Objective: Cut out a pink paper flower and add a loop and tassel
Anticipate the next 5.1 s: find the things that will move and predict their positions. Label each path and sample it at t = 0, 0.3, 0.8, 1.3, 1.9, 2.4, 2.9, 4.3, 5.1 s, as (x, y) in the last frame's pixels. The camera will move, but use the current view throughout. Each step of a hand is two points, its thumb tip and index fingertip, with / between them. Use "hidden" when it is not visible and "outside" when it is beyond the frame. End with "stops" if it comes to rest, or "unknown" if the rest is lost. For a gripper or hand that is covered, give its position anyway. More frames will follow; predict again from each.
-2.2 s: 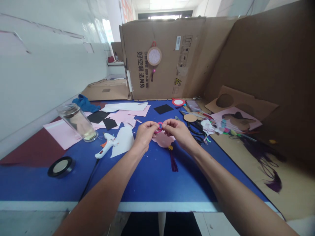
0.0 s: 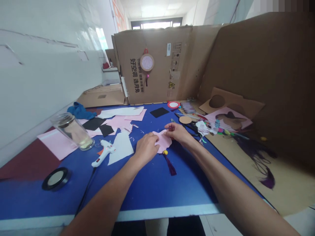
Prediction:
pink paper flower with tassel: (162, 141) (158, 138) (150, 127) (158, 127) (155, 138) (152, 135) (153, 137) (157, 144) (158, 144)
magenta loop cord: hidden hidden hidden hidden hidden (172, 127) (173, 126) (159, 132) (161, 128)
left hand: (156, 145)/(159, 144) (153, 134)/(149, 125) (148, 128)/(148, 134) (163, 138)/(163, 126) (155, 128)/(153, 132) (150, 125)/(148, 128) (151, 127)/(150, 130) (161, 134)/(160, 135) (161, 133)/(158, 135)
right hand: (164, 135)/(165, 129) (162, 133)/(163, 126) (159, 126)/(161, 122) (159, 127)/(160, 122) (158, 133)/(158, 124) (178, 122)/(177, 118) (176, 129)/(174, 130) (161, 131)/(159, 133) (161, 130)/(161, 132)

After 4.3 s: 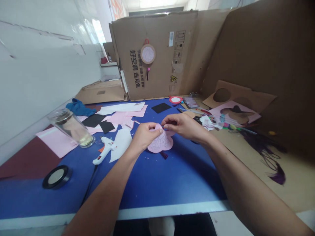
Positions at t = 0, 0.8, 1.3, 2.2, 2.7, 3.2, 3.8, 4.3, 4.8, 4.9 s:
right hand: (164, 126)/(162, 129) (164, 125)/(164, 127) (166, 125)/(164, 123) (171, 121)/(169, 123) (165, 130)/(164, 132) (165, 126)/(165, 123) (165, 125)/(165, 126) stops

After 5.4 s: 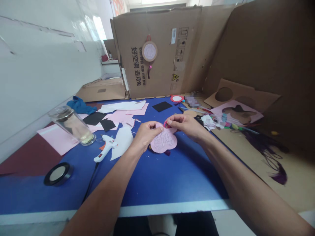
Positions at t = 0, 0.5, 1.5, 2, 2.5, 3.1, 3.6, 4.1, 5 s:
right hand: (166, 124)/(166, 126) (165, 124)/(167, 126) (164, 130)/(164, 125) (164, 130)/(164, 124) (165, 129)/(165, 123) (164, 130)/(165, 123) (164, 129)/(165, 124) (165, 126)/(166, 122) (166, 121)/(167, 123)

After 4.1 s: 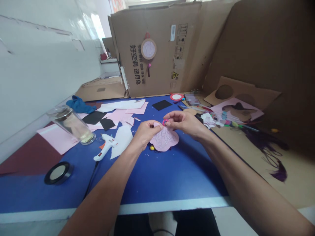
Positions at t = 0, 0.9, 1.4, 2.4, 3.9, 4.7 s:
magenta loop cord: (165, 122) (165, 123) (166, 122) (162, 121) (169, 114) (163, 123)
right hand: (164, 125)/(165, 121) (165, 119)/(166, 121) (165, 122)/(166, 122) (171, 117)/(171, 116) (173, 112)/(174, 116) (163, 121)/(167, 125)

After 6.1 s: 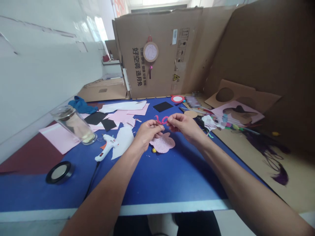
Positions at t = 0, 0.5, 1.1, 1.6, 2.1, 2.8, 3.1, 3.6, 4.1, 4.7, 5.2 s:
magenta loop cord: (162, 121) (160, 123) (164, 126) (159, 123) (160, 124) (159, 123) (158, 123) (158, 123) (158, 123) (149, 116) (145, 116)
large black scissors: (199, 122) (199, 122) (199, 122) (199, 122) (199, 122) (201, 113) (199, 111) (215, 99) (215, 97) (157, 124) (130, 136)
left hand: (164, 127)/(161, 126) (159, 123)/(158, 125) (161, 125)/(160, 126) (158, 123)/(157, 124) (157, 124)/(157, 125) (156, 123)/(156, 125) (155, 123)/(156, 124) (155, 123)/(156, 124) (155, 123)/(156, 124) (148, 116)/(146, 118) (144, 117)/(142, 118)
right hand: (165, 119)/(169, 123) (160, 126)/(162, 124) (164, 119)/(167, 123) (161, 122)/(164, 126) (203, 123)/(198, 118) (193, 120)/(194, 113) (191, 120)/(192, 112) (191, 112)/(197, 107) (196, 108)/(202, 98) (171, 129)/(171, 124) (166, 135)/(165, 130)

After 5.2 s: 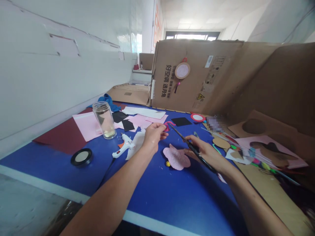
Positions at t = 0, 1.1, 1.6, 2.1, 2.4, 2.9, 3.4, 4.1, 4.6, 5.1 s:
magenta loop cord: (167, 127) (174, 135) (174, 135) (173, 134) (172, 134) (173, 134) (173, 133) (173, 133) (173, 135) (176, 135)
large black scissors: (192, 147) (191, 147) (191, 147) (192, 148) (195, 143) (204, 142) (192, 141) (209, 135) (214, 146) (230, 155)
left hand: (166, 127)/(164, 127) (172, 134)/(173, 133) (171, 135)/(173, 134) (171, 134)/(172, 134) (170, 132)/(171, 133) (171, 132)/(172, 133) (171, 131)/(172, 133) (171, 132)/(172, 133) (172, 133)/(173, 134) (176, 135)/(174, 135)
right hand: (184, 151)/(184, 145) (183, 151)/(183, 147) (183, 151)/(183, 148) (182, 151)/(181, 146) (187, 146)/(188, 141) (207, 147)/(206, 142) (186, 139)/(185, 137) (211, 138)/(208, 132) (218, 151)/(219, 147) (176, 137)/(176, 136)

